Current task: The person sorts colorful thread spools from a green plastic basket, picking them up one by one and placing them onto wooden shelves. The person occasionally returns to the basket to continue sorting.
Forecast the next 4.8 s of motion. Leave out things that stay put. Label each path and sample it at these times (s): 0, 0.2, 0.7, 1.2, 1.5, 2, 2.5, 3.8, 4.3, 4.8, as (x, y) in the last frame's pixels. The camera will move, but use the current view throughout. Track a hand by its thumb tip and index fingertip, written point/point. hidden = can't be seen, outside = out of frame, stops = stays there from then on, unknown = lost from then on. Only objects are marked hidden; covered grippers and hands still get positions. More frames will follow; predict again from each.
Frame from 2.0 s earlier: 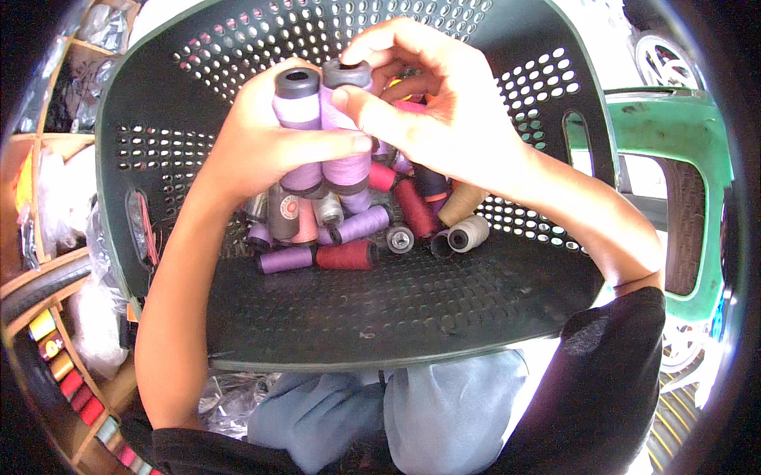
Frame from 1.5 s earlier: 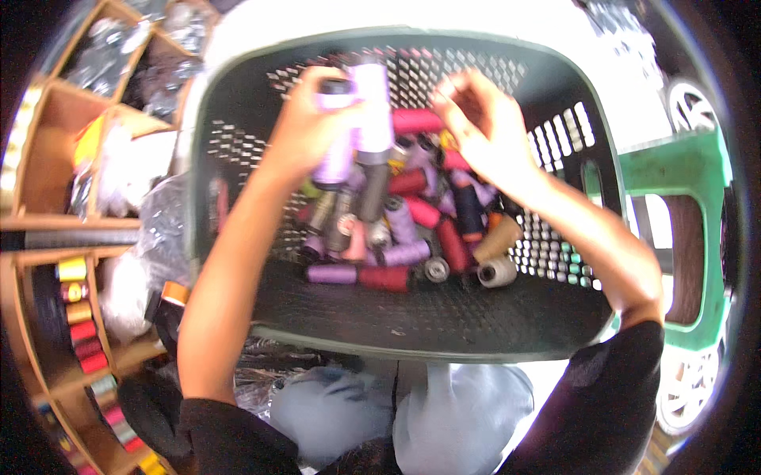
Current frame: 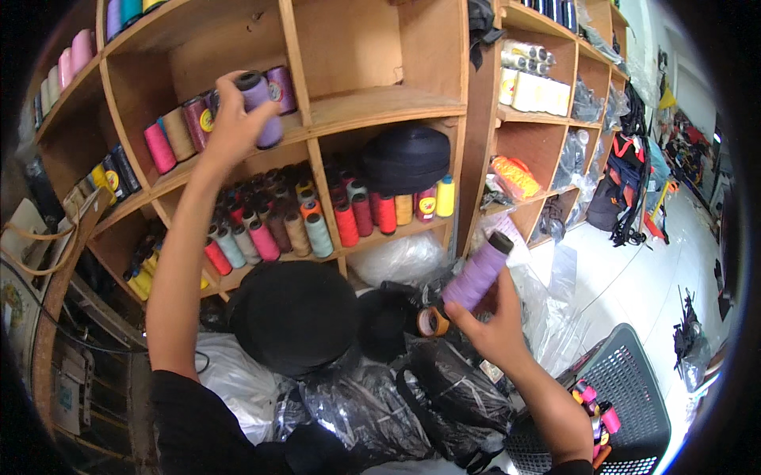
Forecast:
purple thread spool: (259, 109) (243, 90) (248, 88) (251, 93) (252, 92) (246, 93) (242, 95) (242, 98) stops
purple thread spool: (478, 273) (523, 276) (511, 276) (501, 275) (506, 279) (511, 277) (513, 279) (420, 275) (259, 121) (267, 88)
left hand: (281, 101)/(248, 77) (251, 80)/(225, 64) (254, 92)/(240, 70) (255, 109)/(242, 71) (256, 106)/(244, 84) (253, 108)/(228, 112) (253, 111)/(225, 113) (255, 107)/(238, 106) (258, 131)/(245, 129) (258, 137)/(248, 138)
right hand: (449, 301)/(477, 271) (491, 297)/(513, 271) (486, 302)/(505, 277) (480, 301)/(498, 275) (484, 304)/(501, 277) (487, 303)/(504, 276) (489, 303)/(507, 278) (413, 306)/(429, 285) (271, 159)/(287, 120) (267, 117)/(288, 93)

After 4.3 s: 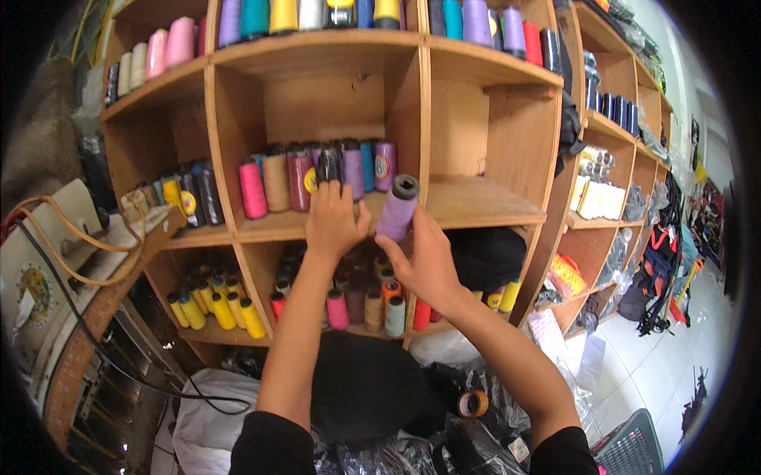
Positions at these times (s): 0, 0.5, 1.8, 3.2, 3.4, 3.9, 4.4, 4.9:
purple thread spool: (397, 210) (379, 163) (369, 170) (373, 170) (373, 170) hidden hidden hidden
right hand: (384, 243)/(406, 208) (367, 188)/(391, 169) (363, 199)/(380, 184) (364, 209)/(372, 205) (371, 200)/(378, 197) (507, 442)/(513, 430) outside outside

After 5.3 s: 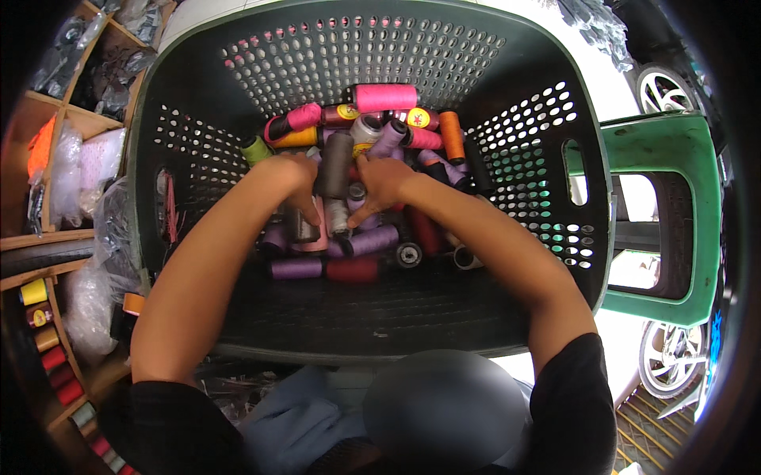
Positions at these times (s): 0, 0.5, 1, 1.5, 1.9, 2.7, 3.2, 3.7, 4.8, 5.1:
pale blue thread spool: hidden hidden hidden hidden hidden hidden (314, 94) (305, 102) (289, 156) (290, 160)
dark gray thread spool: (335, 165) (306, 224) stops
left hand: (310, 226)/(303, 171) (334, 168)/(336, 131) (290, 136)/(289, 119) (288, 134)/(282, 126) (271, 128)/(261, 119) (286, 129)/(265, 118) (280, 140)/(273, 112) (295, 109)/(281, 83) (286, 155)/(267, 134) (287, 159)/(272, 132)
right hand: (358, 227)/(365, 165) (357, 217)/(364, 162) (359, 218)/(365, 159) (374, 188)/(370, 159) (303, 169)/(308, 150) (309, 172)/(324, 150) (322, 64)/(321, 79) (324, 78)/(332, 97) (316, 150)/(323, 134) (317, 154)/(328, 117)

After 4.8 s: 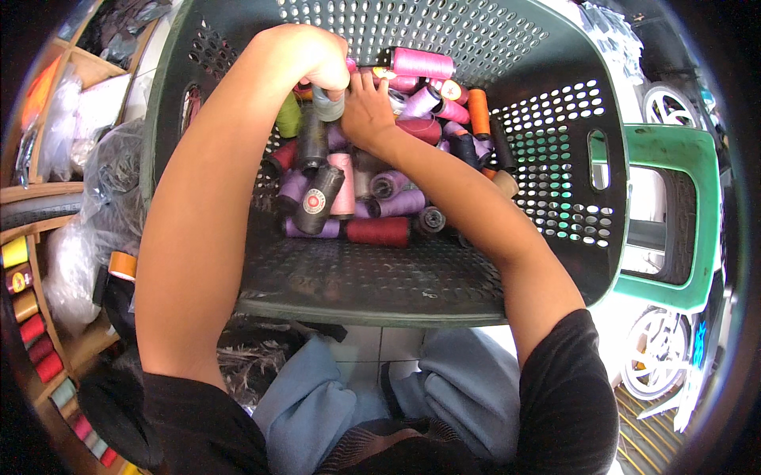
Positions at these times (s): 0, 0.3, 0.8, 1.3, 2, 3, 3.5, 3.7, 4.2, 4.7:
pale blue thread spool: (328, 102) (328, 106) (329, 106) (329, 106) (350, 90) (385, 98) (366, 145) (379, 153) (391, 151) (387, 148)
orange thread spool: (478, 113) (478, 113) (478, 113) (478, 113) (476, 106) (529, 141) (522, 162) (499, 176) (484, 183) (462, 172)
left hand: (328, 99)/(306, 77) (329, 104)/(311, 76) (327, 103)/(312, 74) (332, 105)/(319, 75) (332, 88)/(333, 61) (381, 99)/(372, 66) (391, 148)/(388, 116) (412, 156)/(414, 125) (428, 130)/(408, 95) (407, 135)/(392, 93)
right hand: (341, 108)/(350, 93) (342, 112)/(357, 77) (352, 96)/(358, 77) (360, 101)/(361, 86) (479, 135)/(467, 123) (525, 154)/(525, 129) (520, 168)/(530, 145) (499, 180)/(518, 163) (488, 197)/(503, 178) (473, 184)/(484, 170)

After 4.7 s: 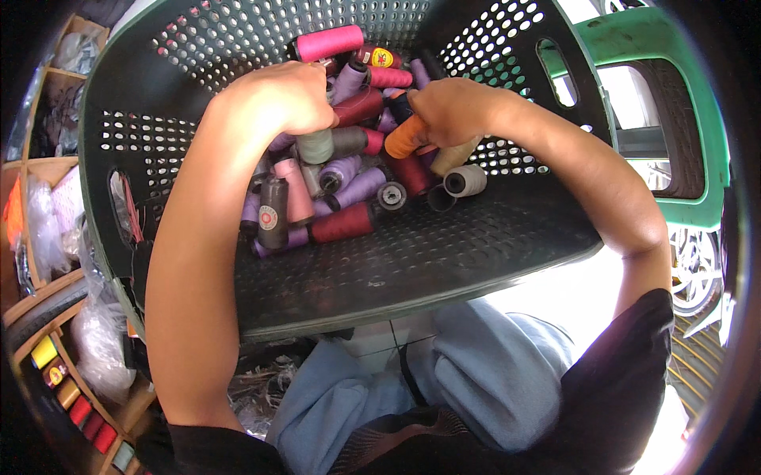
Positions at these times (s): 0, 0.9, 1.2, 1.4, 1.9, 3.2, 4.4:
pale blue thread spool: (315, 142) (332, 64) (329, 62) (332, 67) (286, 122) (319, 112) hidden
orange thread spool: (407, 135) (406, 123) (406, 85) (412, 81) (418, 111) (381, 164) (381, 164)
navy thread spool: (401, 108) (401, 108) (401, 108) (401, 108) (401, 108) (421, 113) (415, 72)
left hand: (327, 122)/(302, 85) (327, 81)/(320, 50) (329, 83)/(325, 36) (332, 84)/(331, 47) (334, 93)/(331, 62) (330, 101)/(321, 74) (328, 37)/(317, 22)
right hand: (424, 144)/(433, 124) (418, 126)/(424, 101) (407, 89)/(400, 60) (406, 87)/(398, 56) (393, 89)/(407, 53) (432, 137)/(410, 85) (371, 72)/(376, 35)

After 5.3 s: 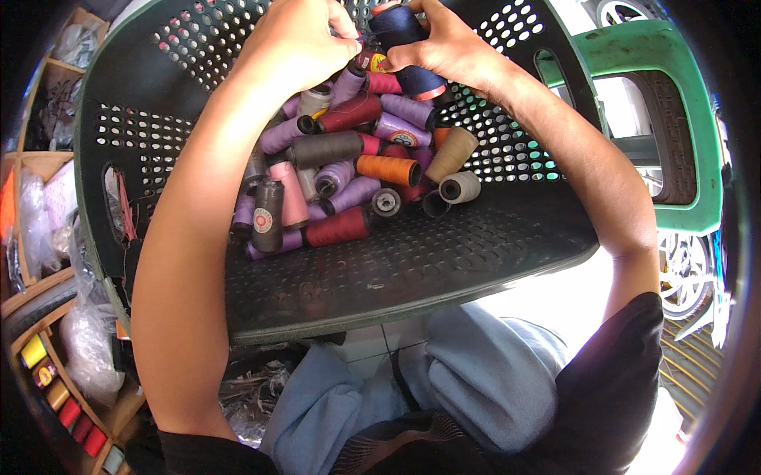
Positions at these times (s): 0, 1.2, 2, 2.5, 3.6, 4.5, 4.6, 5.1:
pale blue thread spool: hidden hidden hidden hidden (272, 107) (278, 94) stops
navy thread spool: (407, 51) (396, 20) (380, 22) (377, 33) (372, 28) (386, 33) (385, 31) (391, 42)
left hand: (352, 40)/(344, 38) (336, 40)/(334, 44) (340, 39)/(331, 43) (342, 35)/(332, 42) (342, 33)/(339, 42) (341, 18)/(341, 30) (343, 16)/(342, 29) (348, 27)/(342, 39)
right hand: (387, 58)/(394, 17) (388, 42)/(409, 14) (375, 43)/(393, 28) (387, 19)/(388, 34) (384, 25)/(402, 32) (392, 7)/(394, 26) (393, 5)/(393, 24) (399, 10)/(382, 23)

